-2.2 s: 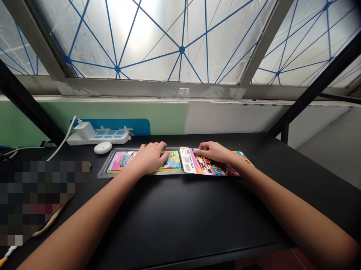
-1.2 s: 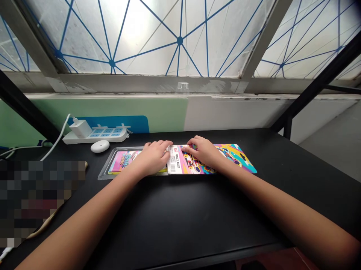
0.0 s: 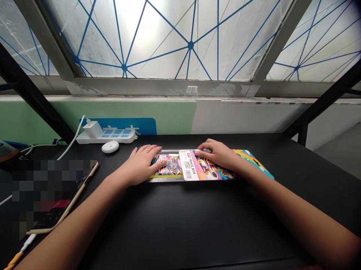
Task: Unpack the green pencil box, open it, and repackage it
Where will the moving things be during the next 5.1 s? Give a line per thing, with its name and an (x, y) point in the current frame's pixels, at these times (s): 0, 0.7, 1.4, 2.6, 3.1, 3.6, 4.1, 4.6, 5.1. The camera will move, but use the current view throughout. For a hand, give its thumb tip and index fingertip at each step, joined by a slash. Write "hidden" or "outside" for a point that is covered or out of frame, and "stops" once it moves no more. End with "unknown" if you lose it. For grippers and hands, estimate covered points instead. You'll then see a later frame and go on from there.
green pencil box with colorful cartoon lids: (164, 165) (165, 163) (164, 161) (158, 170) (152, 169) (153, 169) (153, 168) (164, 173) (182, 169)
clear plastic blister tray: (165, 167) (167, 165) (164, 162) (159, 171) (153, 171) (154, 170) (154, 170) (164, 175) (182, 171)
colorful cardboard backing card: (223, 165) (237, 161) (231, 163) (210, 174) (223, 171) (230, 170) (231, 168) (208, 176) (222, 171)
left hand: (166, 160)/(162, 149) (155, 162)/(158, 151) (151, 158)/(158, 152) (173, 169)/(173, 153) (173, 164)/(170, 149) (173, 177)/(175, 160) (172, 176)/(174, 159) (185, 168)/(185, 155) (165, 146)/(167, 146)
right hand: (196, 151)/(198, 154) (210, 152)/(212, 152) (203, 149)/(206, 152) (198, 174)/(193, 150) (209, 160)/(210, 162) (212, 155)/(218, 162) (212, 153)/(217, 156) (193, 158)/(200, 165) (210, 167)/(206, 153)

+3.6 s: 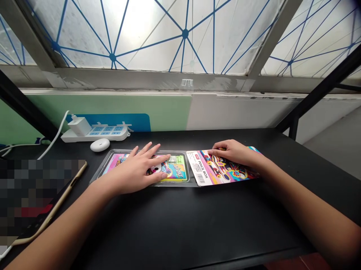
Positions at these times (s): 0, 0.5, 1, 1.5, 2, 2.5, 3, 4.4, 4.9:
green pencil box with colorful cartoon lids: (147, 167) (147, 167) (158, 171) (177, 167) hidden hidden hidden (173, 157) (170, 158)
clear plastic blister tray: (148, 169) (148, 168) (158, 173) (177, 169) (168, 165) (172, 166) hidden (174, 159) (172, 161)
colorful cardboard backing card: (226, 166) (227, 164) (204, 173) (218, 167) (175, 163) (179, 164) (178, 165) (176, 170) (174, 171)
left hand: (167, 175)/(170, 157) (166, 174)/(169, 157) (180, 165)/(180, 152) (158, 143)/(161, 143) (131, 129)/(147, 135) (118, 124)/(143, 133) (152, 148)/(150, 149) (159, 171)/(160, 147) (159, 171)/(161, 145)
right hand: (208, 151)/(214, 158) (208, 149)/(213, 152) (189, 155)/(196, 162) (206, 163)/(202, 149) (148, 160)/(154, 150) (210, 137)/(201, 139) (196, 155)/(196, 153) (195, 174)/(185, 161) (197, 159)/(193, 144)

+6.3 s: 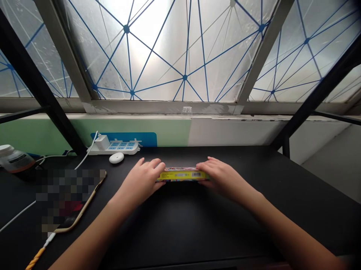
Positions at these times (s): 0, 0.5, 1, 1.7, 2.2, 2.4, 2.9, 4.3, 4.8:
green pencil box with colorful cartoon lids: (179, 175) hidden hidden (156, 179) (155, 174) (154, 171) (168, 166) (166, 167) (161, 165)
clear plastic blister tray: (179, 174) hidden hidden (151, 181) (153, 177) (151, 176) (167, 169) (164, 172) (163, 176)
colorful cardboard backing card: (180, 171) (172, 173) (175, 173) (190, 173) (232, 180) (218, 194) (165, 198) (161, 200) (161, 200)
left hand: (160, 180)/(162, 172) (169, 197)/(168, 169) (170, 194)/(162, 165) (167, 189)/(161, 166) (149, 180)/(147, 166) (149, 177)/(147, 163) (165, 169)/(159, 158) (162, 167)/(156, 151) (154, 165)/(150, 154)
right hand: (201, 180)/(195, 172) (181, 205)/(173, 177) (194, 200)/(186, 176) (180, 199)/(171, 175) (221, 177)/(206, 166) (213, 195)/(192, 180) (146, 196)/(145, 197) (176, 169)/(182, 160) (179, 168)/(183, 159)

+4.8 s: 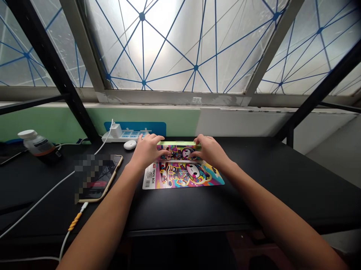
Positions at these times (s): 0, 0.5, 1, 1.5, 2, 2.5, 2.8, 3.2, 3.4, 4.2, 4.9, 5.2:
green pencil box with colorful cartoon lids: (175, 151) (184, 181) (186, 187) (186, 186) (193, 191) (188, 186) (191, 184) (189, 180) (188, 180) (184, 180) (188, 175) (181, 136)
left hand: (169, 150)/(165, 141) (158, 190)/(164, 184) (166, 199)/(156, 166) (165, 197)/(145, 161) (167, 203)/(149, 162) (162, 186)/(154, 176) (165, 190)/(162, 179) (163, 190)/(153, 164) (161, 189)/(151, 163) (159, 188)/(154, 169) (160, 178)/(153, 162) (166, 143)/(154, 128)
right hand: (191, 154)/(195, 146) (215, 192)/(204, 185) (211, 197)/(209, 174) (211, 194)/(208, 173) (219, 169)/(218, 178) (216, 199)/(214, 173) (217, 175)/(219, 183) (185, 172)/(186, 171) (182, 167)/(183, 170) (219, 216)/(209, 173) (214, 188)/(212, 163) (201, 150)/(202, 135)

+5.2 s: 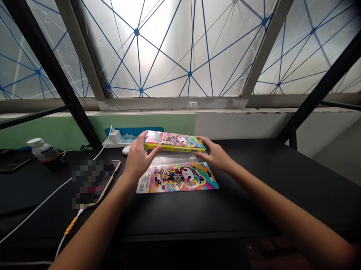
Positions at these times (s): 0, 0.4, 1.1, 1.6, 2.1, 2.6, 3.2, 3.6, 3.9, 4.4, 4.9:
green pencil box with colorful cartoon lids: (175, 141) (175, 156) (165, 154) (164, 154) (162, 166) (161, 165) (162, 165) (162, 166) (171, 170) (186, 168) (183, 166)
clear plastic blister tray: (174, 157) (176, 157) (166, 154) (165, 155) (163, 167) (163, 166) (163, 166) (164, 167) (172, 170) (185, 169) (183, 167)
colorful cardboard backing card: (177, 178) (177, 178) (172, 175) (180, 189) (213, 168) (223, 172) (230, 166) (225, 168) (213, 171) (216, 168) (191, 164)
left hand: (159, 148)/(148, 133) (164, 159)/(156, 148) (172, 154)/(167, 146) (171, 154)/(167, 147) (175, 158)/(169, 160) (176, 159)/(170, 160) (178, 160)/(172, 161) (178, 160)/(174, 161) (194, 160)/(192, 159) (170, 143)/(174, 148) (175, 149)/(175, 151)
right hand: (195, 154)/(196, 139) (189, 163)/(188, 155) (179, 202)/(172, 180) (182, 175)/(188, 173) (207, 156)/(212, 161) (203, 162)/(212, 167) (208, 156)/(212, 158) (203, 157)/(207, 161) (193, 158)/(197, 163) (206, 162)/(206, 158) (168, 160)/(170, 157)

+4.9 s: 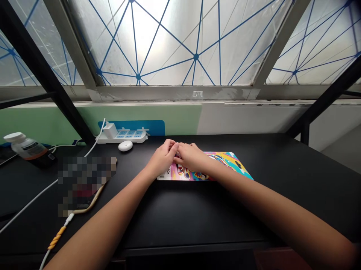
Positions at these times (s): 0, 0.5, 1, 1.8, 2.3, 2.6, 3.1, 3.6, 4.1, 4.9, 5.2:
green pencil box with colorful cartoon lids: (188, 164) (184, 162) (181, 160) (184, 155) (187, 151) hidden hidden hidden hidden hidden hidden
clear plastic blister tray: (189, 167) (185, 164) (182, 162) (184, 155) (187, 152) (182, 152) (174, 153) (168, 153) (170, 154) (163, 158) (162, 159)
colorful cardboard backing card: (203, 167) (196, 159) (186, 171) (183, 153) (189, 145) (184, 154) (188, 153) (210, 153) (215, 156) (209, 156) (209, 158)
left hand: (179, 145)/(178, 147) (185, 151)/(179, 145) (190, 167)/(185, 152) (188, 167)/(190, 141) (185, 160)/(177, 147) (184, 166)/(181, 157) (186, 166)/(177, 145) (186, 165)/(176, 145) (188, 168)/(179, 148) (186, 162)/(180, 148) (185, 160)/(177, 146)
right hand: (170, 157)/(172, 153) (201, 153)/(207, 147) (191, 173)/(187, 171) (194, 160)/(195, 145) (195, 159)/(201, 145) (195, 164)/(192, 155) (188, 170)/(185, 153) (210, 154)/(212, 155) (198, 157)/(196, 157) (189, 170)/(185, 151) (202, 168)/(190, 153)

